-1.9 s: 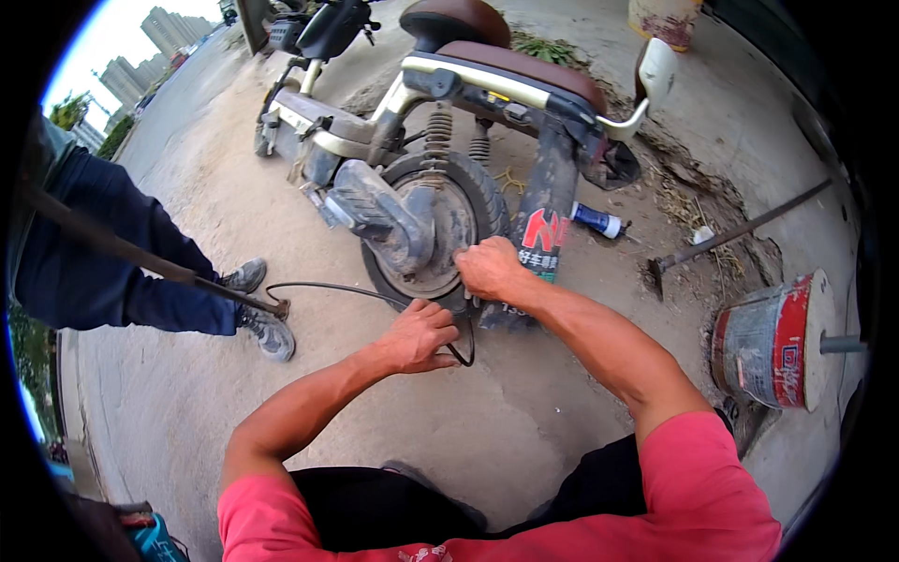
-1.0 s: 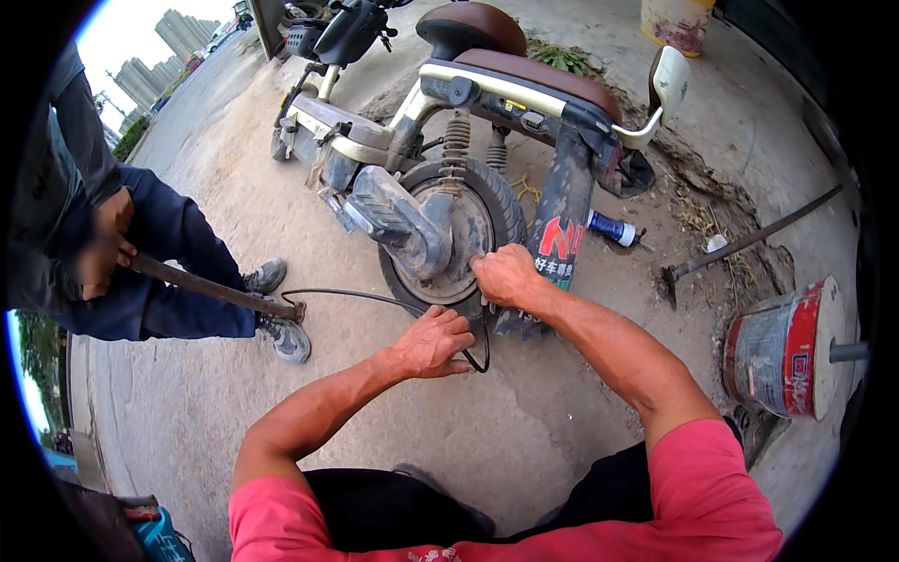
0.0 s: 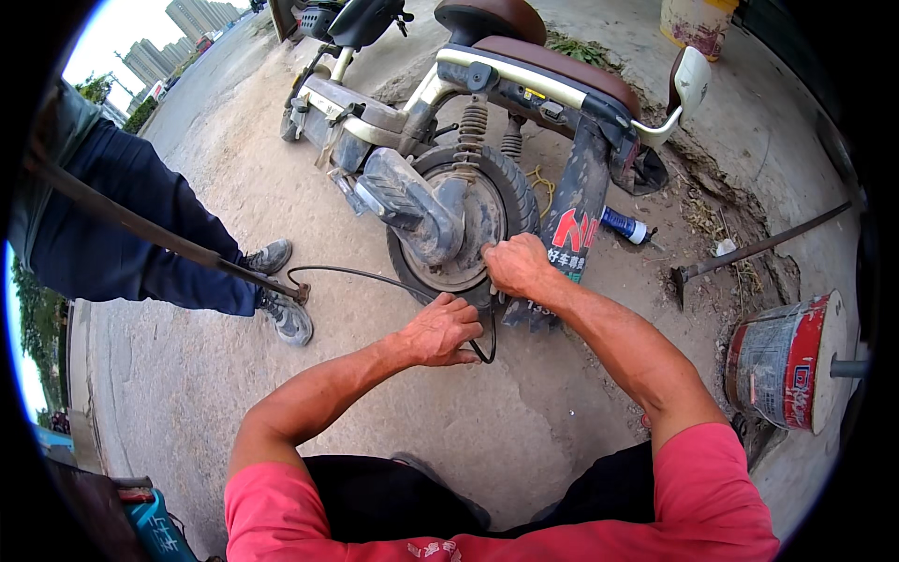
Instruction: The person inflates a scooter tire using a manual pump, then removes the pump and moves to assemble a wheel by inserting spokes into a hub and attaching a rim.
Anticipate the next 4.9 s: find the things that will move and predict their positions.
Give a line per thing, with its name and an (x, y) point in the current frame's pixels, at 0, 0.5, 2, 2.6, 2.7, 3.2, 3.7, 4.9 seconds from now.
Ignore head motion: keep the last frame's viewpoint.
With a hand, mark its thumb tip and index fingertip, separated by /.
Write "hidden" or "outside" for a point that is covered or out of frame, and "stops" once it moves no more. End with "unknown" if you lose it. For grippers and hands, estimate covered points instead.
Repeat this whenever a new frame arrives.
black pump hose with nozzle: (444, 312) (444, 312) (444, 314) (443, 313) (443, 313) (445, 314) (440, 324) (442, 331)
right hand: (499, 266)/(500, 262) (499, 266)/(500, 262) (498, 265)/(501, 262) (498, 267)/(501, 263) (498, 268)/(501, 262) (483, 258)/(487, 255) (467, 292)/(456, 291) (599, 257)/(587, 247)

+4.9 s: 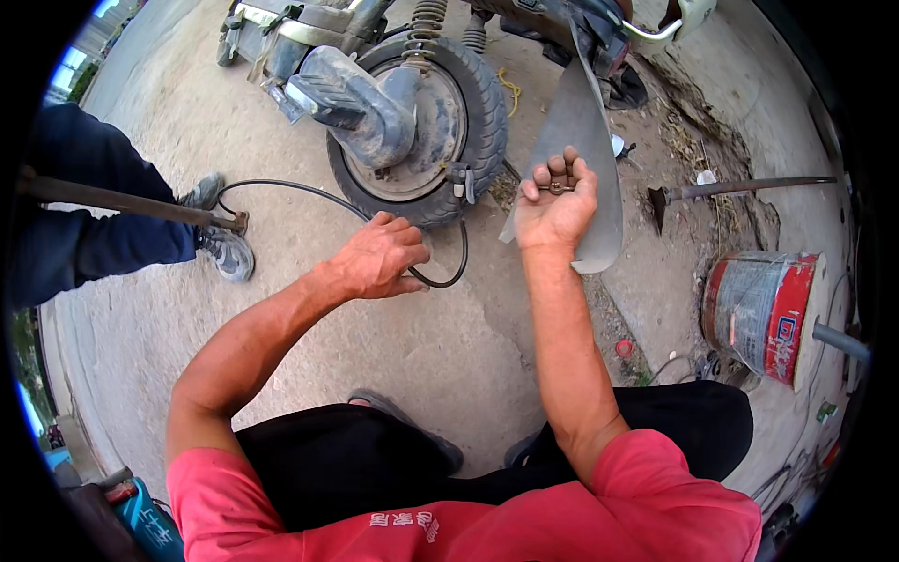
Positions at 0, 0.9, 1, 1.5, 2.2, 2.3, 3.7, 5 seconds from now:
black pump hose with nozzle: (393, 247) (385, 248) (387, 246) (378, 254) (357, 249) (354, 248) (368, 313) (372, 308)
left hand: (417, 289)/(417, 262) (414, 295)/(418, 267) (413, 295)/(417, 268) (408, 296)/(413, 271) (404, 299)/(404, 277) (405, 299)/(403, 278) (443, 212)/(430, 203) (450, 202)/(433, 203)
right hand: (580, 163)/(565, 150) (511, 158)/(491, 148) (510, 159)/(491, 149) (514, 161)/(493, 150) (521, 171)/(505, 163) (518, 166)/(498, 157) (464, 185)/(458, 207) (467, 177)/(459, 212)

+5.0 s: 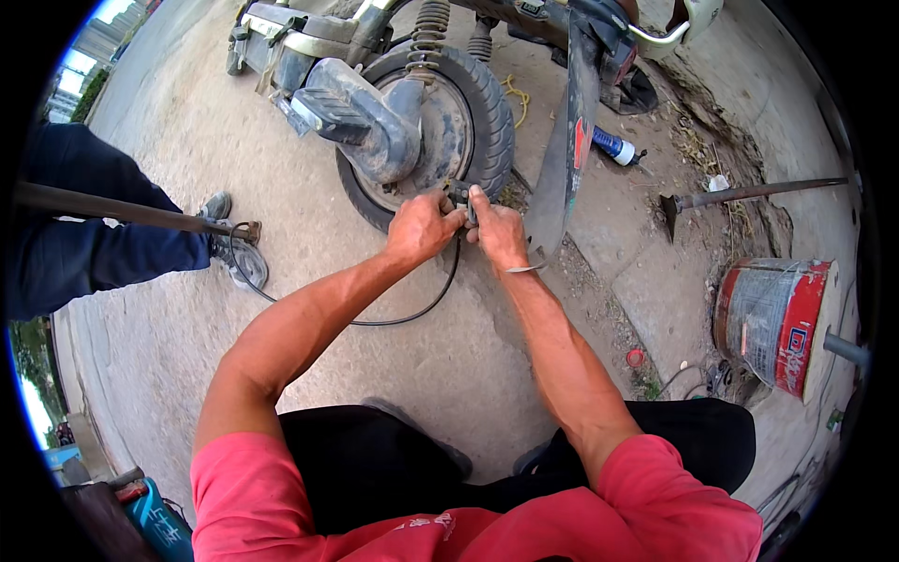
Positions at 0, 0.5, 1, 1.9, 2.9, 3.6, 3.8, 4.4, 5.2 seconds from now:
black pump hose with nozzle: (379, 323) (380, 323) (384, 317) (376, 366) stops
left hand: (459, 215)/(443, 215) (461, 214)/(448, 210) (474, 223)/(458, 216) (442, 297)/(444, 303) (480, 365)/(529, 473) (449, 497)/(540, 533) (488, 519)/(540, 528) (422, 236)/(488, 298) (427, 218)/(451, 180)
right hand: (475, 189)/(469, 223) (473, 190)/(473, 221) (505, 198)/(507, 235) (517, 270)/(537, 263) (579, 283)/(594, 275) (584, 281)/(596, 273) (586, 281)/(598, 273) (587, 276)/(598, 269) (593, 276)/(602, 269)

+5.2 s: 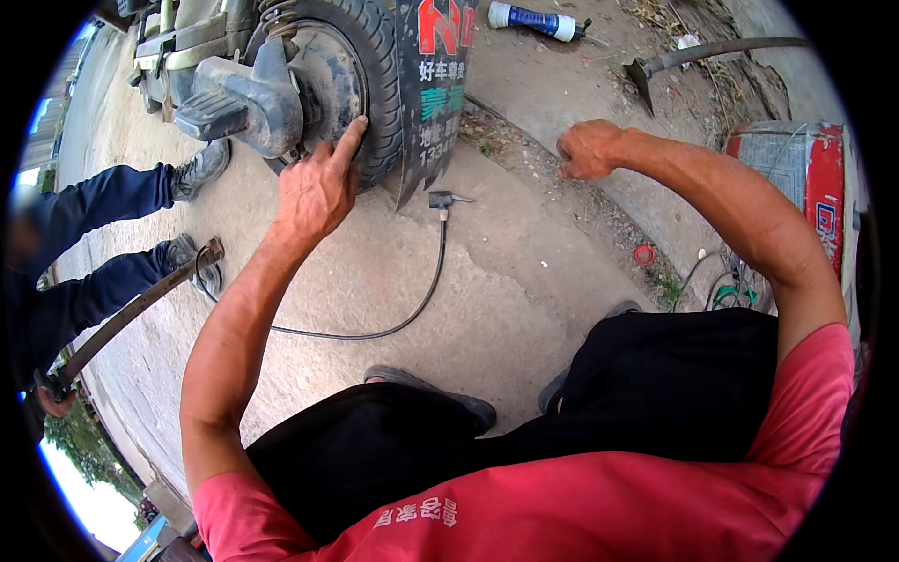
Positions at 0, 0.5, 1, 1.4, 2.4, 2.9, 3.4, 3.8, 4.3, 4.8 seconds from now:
left hand: (351, 169)/(360, 120) (333, 173)/(359, 120) (331, 182)/(351, 122) (334, 191)/(341, 130) (364, 308)/(373, 288) (297, 299)/(290, 292) (302, 294)/(300, 282) (319, 292)/(317, 277) (347, 268)/(344, 232) (352, 219)/(342, 157)

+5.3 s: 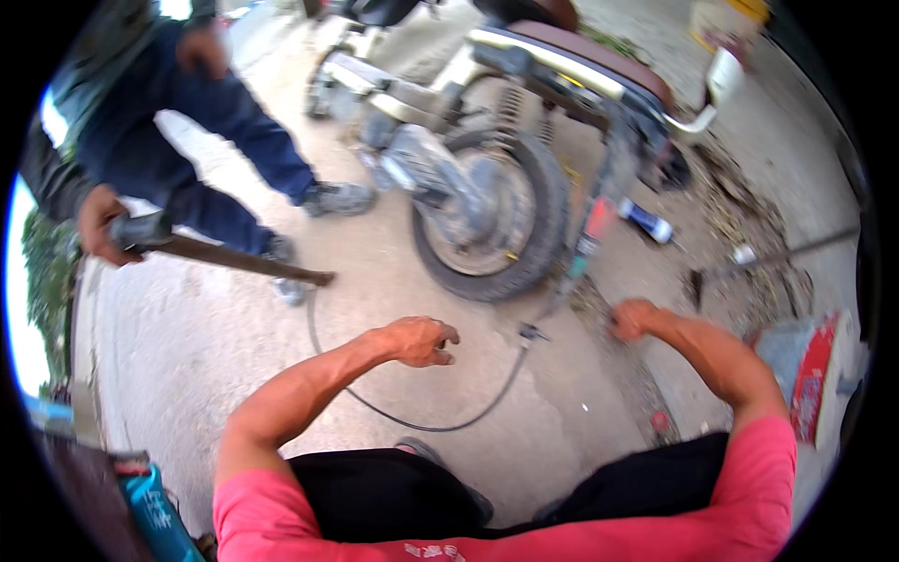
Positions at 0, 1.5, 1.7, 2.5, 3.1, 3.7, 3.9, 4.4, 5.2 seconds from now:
manual floor pump: (218, 254) (238, 284) (324, 328) (471, 395) (487, 392) (512, 407) (518, 415) (531, 401) (501, 390)
cream electric scooter with brown seat: (499, 133) (499, 133) (499, 133) (499, 133) (499, 133) (499, 133) (499, 133) (480, 114) (433, 84)
left hand: (449, 360)/(451, 341) (321, 299)/(317, 283) (353, 342)/(358, 317) (437, 422)/(432, 399) (463, 425)/(455, 404) (480, 426)/(480, 405) (483, 432)/(487, 412) (503, 415)/(517, 397) (551, 439)/(576, 413)
right hand: (611, 334)/(621, 328) (577, 336)/(587, 325) (548, 316)/(556, 297) (599, 334)/(600, 325) (609, 322)/(614, 309) (627, 249)/(633, 253) (651, 180)/(645, 194) (717, 113)/(687, 113) (700, 59)/(645, 43)

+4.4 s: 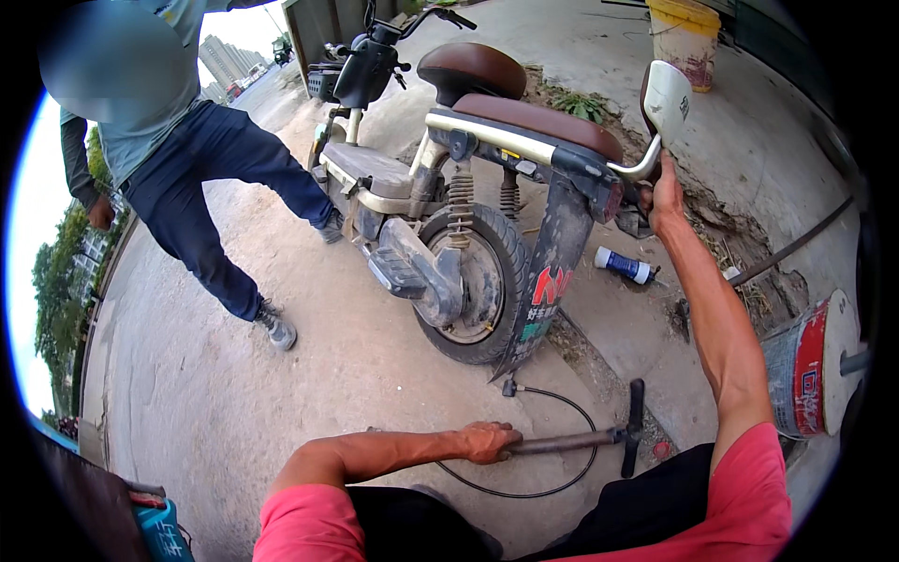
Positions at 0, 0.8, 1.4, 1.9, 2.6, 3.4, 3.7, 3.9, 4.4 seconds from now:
manual floor pump: (534, 445) (507, 436) stops
cream electric scooter with brown seat: (464, 197) (414, 185) (342, 194) (332, 198) (307, 195) stops
left hand: (506, 458)/(518, 441) (537, 461)/(559, 438) (497, 490)/(519, 463) (498, 491)/(519, 460) (483, 481)/(500, 444) (473, 474)/(490, 439) stops
right hand: (666, 152)/(641, 160) (598, 127)/(566, 122) (423, 275)/(450, 212) (428, 327)/(437, 277) (539, 395)/(542, 390) (558, 378)/(558, 374) (568, 369)/(557, 366) (571, 368)/(561, 365) (574, 367)/(564, 363)

